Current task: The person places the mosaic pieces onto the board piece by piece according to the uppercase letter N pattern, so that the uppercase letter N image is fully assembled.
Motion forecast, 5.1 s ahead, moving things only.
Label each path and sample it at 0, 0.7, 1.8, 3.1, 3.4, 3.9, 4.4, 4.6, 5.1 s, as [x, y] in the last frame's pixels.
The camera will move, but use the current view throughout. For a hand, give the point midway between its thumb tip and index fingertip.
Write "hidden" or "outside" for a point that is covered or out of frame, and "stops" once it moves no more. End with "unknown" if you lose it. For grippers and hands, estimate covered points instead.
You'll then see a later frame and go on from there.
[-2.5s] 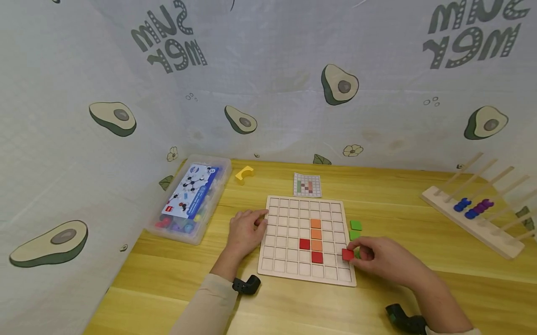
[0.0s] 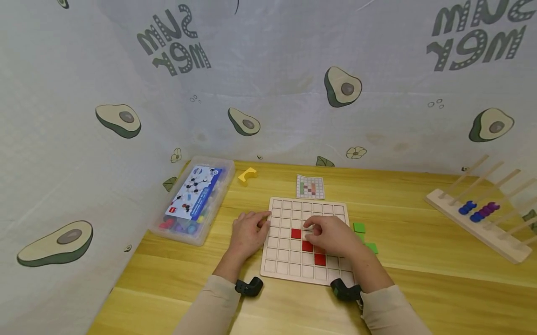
green square mosaic tile: [373, 248] hidden [371, 248] [369, 244] [359, 242] [339, 240] [315, 238] [307, 238] [291, 227]
right hand: [315, 235] [361, 242] [381, 252] [380, 248] [370, 248] [351, 246] [327, 243] [319, 242] [301, 231]

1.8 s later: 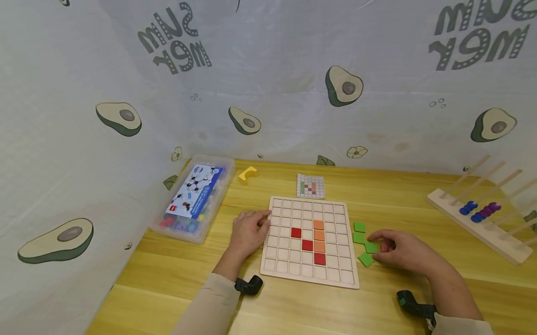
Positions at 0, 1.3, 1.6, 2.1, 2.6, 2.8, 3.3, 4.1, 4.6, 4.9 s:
green square mosaic tile: [371, 248] [369, 243] [359, 242] [339, 239] [315, 238] [307, 237] [291, 226] [286, 221] stops
right hand: [381, 252] [380, 248] [370, 247] [351, 246] [327, 243] [319, 241] [301, 230] [297, 223] [297, 223] [308, 223]

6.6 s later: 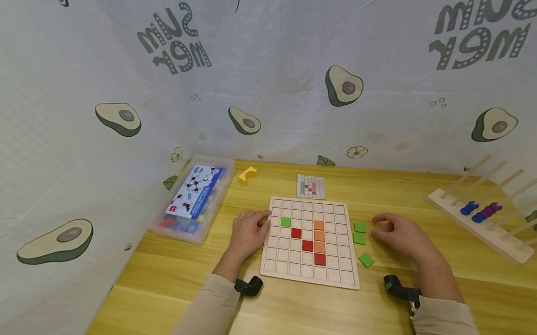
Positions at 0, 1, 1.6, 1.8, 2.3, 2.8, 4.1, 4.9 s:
green square mosaic tile: [360, 227] [360, 227] [360, 228] [361, 228] [357, 223] [335, 227] [285, 231] [285, 232]
right hand: [384, 228] [377, 231] [376, 232] [377, 232] [371, 228] [349, 233] [298, 234] [316, 235]

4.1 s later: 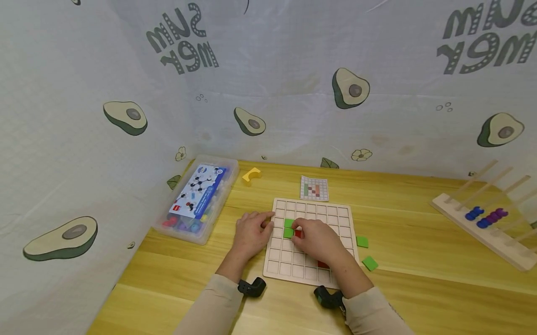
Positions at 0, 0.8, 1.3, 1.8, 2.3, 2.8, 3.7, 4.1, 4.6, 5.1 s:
green square mosaic tile: [362, 242] [362, 242] [362, 242] [362, 242] [362, 242] [362, 241] [364, 239] [353, 237] [335, 243] [317, 248]
right hand: [302, 236] [320, 238] [344, 239] [372, 233] [377, 240] [375, 244] [377, 243] [367, 242] [350, 248] [330, 253]

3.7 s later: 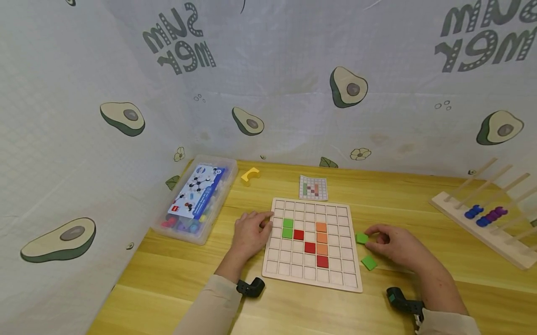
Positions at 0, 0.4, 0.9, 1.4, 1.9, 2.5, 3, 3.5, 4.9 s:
green square mosaic tile: [362, 238] [352, 236] [334, 243] [315, 248] [298, 246] [287, 244] stops
right hand: [376, 242] [365, 241] [348, 247] [329, 253] [312, 252] [300, 248] [299, 247] [310, 252] [381, 264]

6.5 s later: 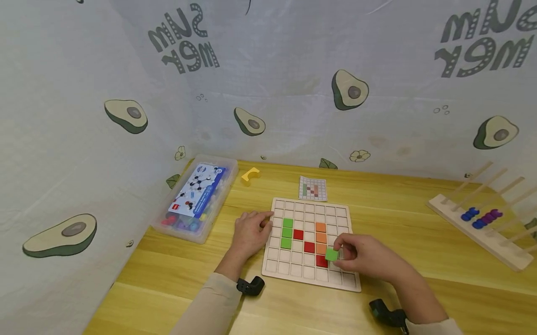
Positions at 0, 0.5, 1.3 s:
green square mosaic tile: [331, 254] [312, 257] [285, 254]
right hand: [345, 263] [327, 264] [299, 259]

